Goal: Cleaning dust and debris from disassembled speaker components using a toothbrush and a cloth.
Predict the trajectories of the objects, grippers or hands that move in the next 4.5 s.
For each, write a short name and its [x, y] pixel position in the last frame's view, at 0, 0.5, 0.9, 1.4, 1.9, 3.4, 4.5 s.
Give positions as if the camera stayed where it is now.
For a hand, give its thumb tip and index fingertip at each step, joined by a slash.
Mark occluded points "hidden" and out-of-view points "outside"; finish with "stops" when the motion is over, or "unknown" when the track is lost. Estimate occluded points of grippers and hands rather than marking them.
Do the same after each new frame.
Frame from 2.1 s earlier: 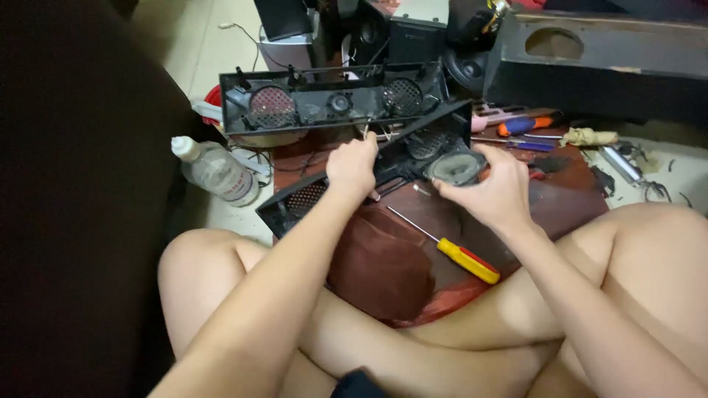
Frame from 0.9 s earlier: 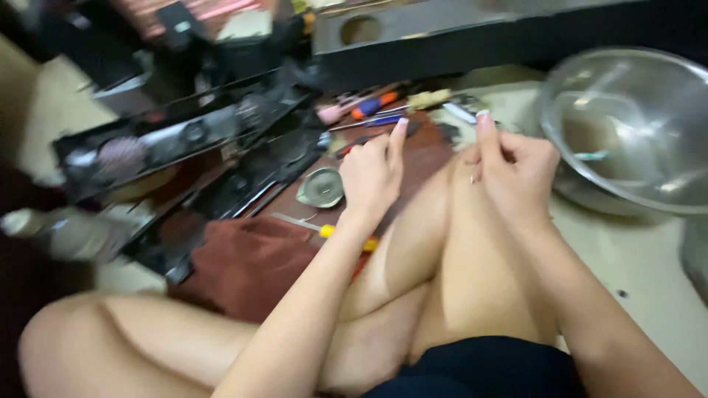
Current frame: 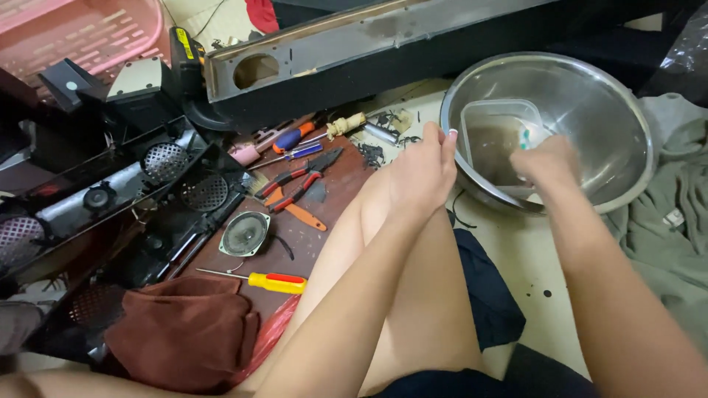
black plastic speaker grille panel: [144, 256] [144, 256] [144, 256] [144, 256] [144, 256] [155, 247] [157, 265]
white and teal toothbrush: [525, 140] [530, 135] [541, 129] [503, 158] [490, 149] [245, 195] [235, 198]
left hand: [450, 137]/[437, 144] [445, 137]/[434, 148] [445, 138]/[435, 146] [451, 141]/[442, 161] [456, 145]/[446, 163] [201, 260]/[137, 213] [208, 270]/[146, 229]
right hand: [530, 165]/[531, 172] [547, 143]/[556, 152] [560, 139]/[559, 164] [522, 161]/[531, 170] [510, 167]/[502, 160] [291, 198]/[286, 189] [278, 178]/[288, 178]

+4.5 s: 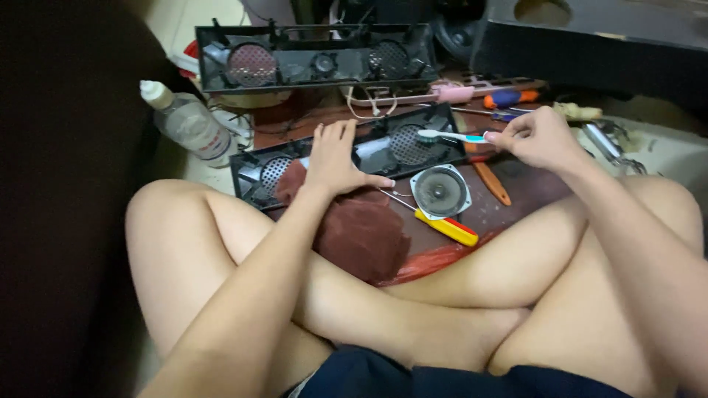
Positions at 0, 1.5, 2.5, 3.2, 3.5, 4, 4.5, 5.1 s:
white and teal toothbrush: [459, 137] [417, 168] [423, 169] [429, 168] [444, 168] [393, 176] [423, 160] [404, 160]
right hand: [495, 141]/[500, 146] [428, 187]/[431, 179] [443, 189]/[440, 181] [451, 173]/[453, 178] [476, 179]/[479, 192] [421, 183]/[419, 184] [443, 166]/[439, 171] [396, 151]/[405, 148]

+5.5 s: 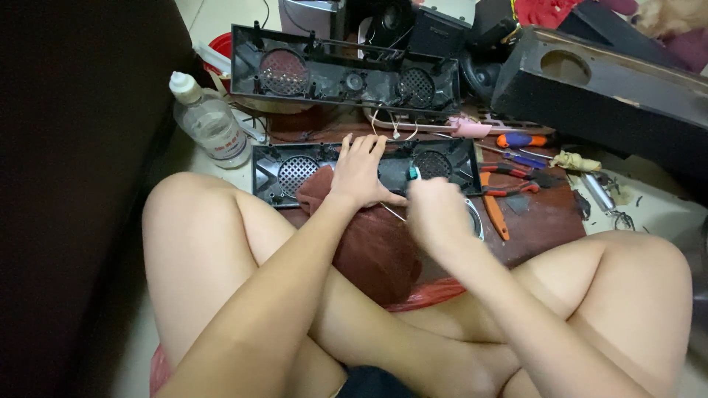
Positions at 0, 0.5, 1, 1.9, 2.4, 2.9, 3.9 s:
black plastic speaker grille panel: [365, 170] [364, 171] [363, 172] [360, 170] [356, 169] [343, 179] [343, 179]
white and teal toothbrush: [415, 177] [429, 182] [451, 151] [468, 153] [457, 186] outside outside
left hand: [403, 203]/[385, 140] [406, 204]/[382, 140] [405, 203]/[382, 138] [402, 203]/[381, 138] [403, 203]/[379, 139] [502, 143]/[462, 124] [681, 265]/[696, 248]
right hand: [409, 206]/[418, 201] [451, 204]/[445, 200] [499, 176]/[477, 149] [493, 166]/[493, 162] [486, 198]/[479, 197] outside outside

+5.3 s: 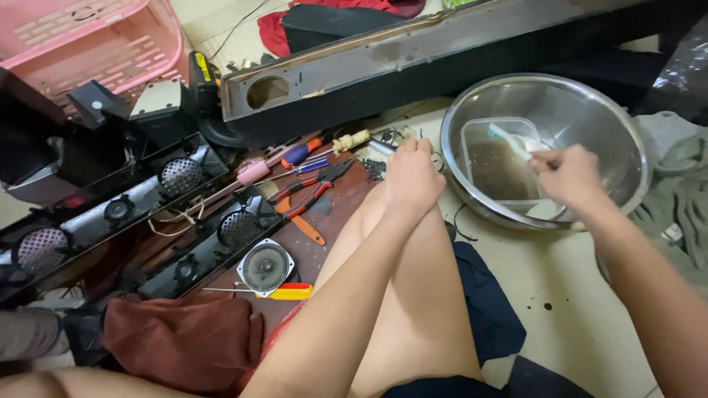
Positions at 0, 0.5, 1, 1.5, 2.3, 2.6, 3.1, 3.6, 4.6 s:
black plastic speaker grille panel: [179, 271] [179, 271] [179, 271] [179, 271] [179, 271] [209, 258] [210, 254] stops
white and teal toothbrush: [518, 147] [513, 159] [508, 160] [531, 165] [437, 81] [257, 233] [254, 224] [245, 240] [235, 227]
left hand: [428, 170]/[428, 155] [427, 170]/[428, 156] [427, 169]/[426, 154] [431, 170]/[427, 155] [249, 209]/[218, 184] [214, 286]/[162, 245] [219, 276]/[172, 241] [219, 273]/[174, 241] [224, 275]/[178, 239]
right hand: [540, 165]/[537, 157] [538, 178]/[532, 171] [535, 177]/[529, 169] [557, 192]/[556, 183] [444, 112]/[439, 104] [280, 235]/[269, 226] [271, 234]/[270, 230] [270, 246]/[270, 243] [250, 236]/[254, 234]

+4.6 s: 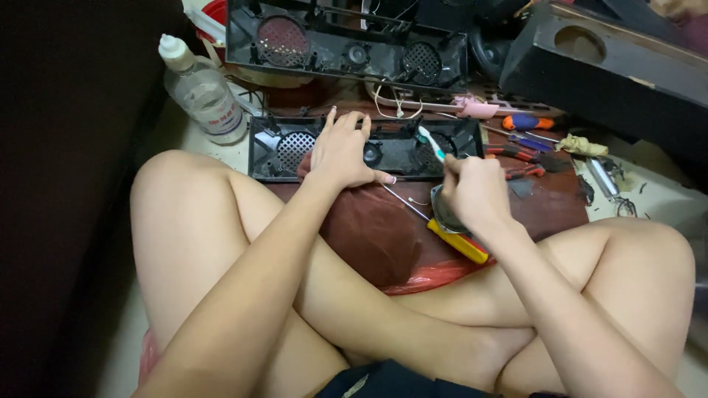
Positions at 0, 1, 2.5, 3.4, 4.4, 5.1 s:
white and teal toothbrush: [437, 149] [432, 152] [474, 176] [460, 150] [497, 161] [514, 174]
right hand: [449, 169]/[444, 167] [447, 172]/[443, 170] [499, 191]/[489, 180] [490, 137]/[487, 134] [525, 163]/[534, 165] [543, 174]/[544, 172]

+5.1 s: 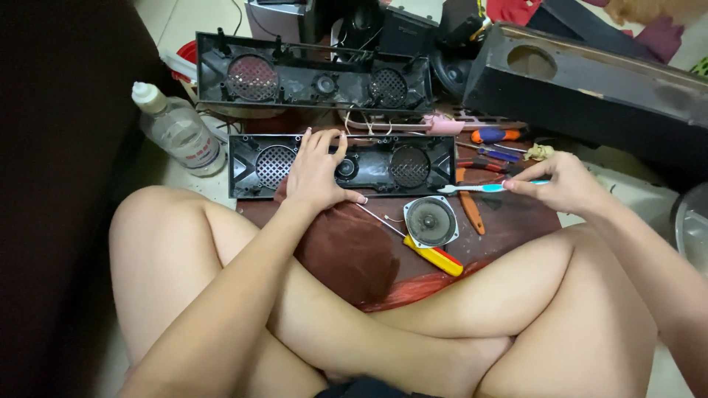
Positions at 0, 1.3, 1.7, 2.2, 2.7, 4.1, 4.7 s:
white and teal toothbrush: [485, 188] [457, 176] [462, 177] [470, 195] [495, 193] [401, 153] [399, 157]
right hand: [511, 187]/[512, 184] [479, 178]/[480, 183] [481, 180]/[502, 174] [493, 202]/[492, 207] [518, 201]/[524, 205] [419, 158]/[424, 158] [420, 160]/[424, 159]

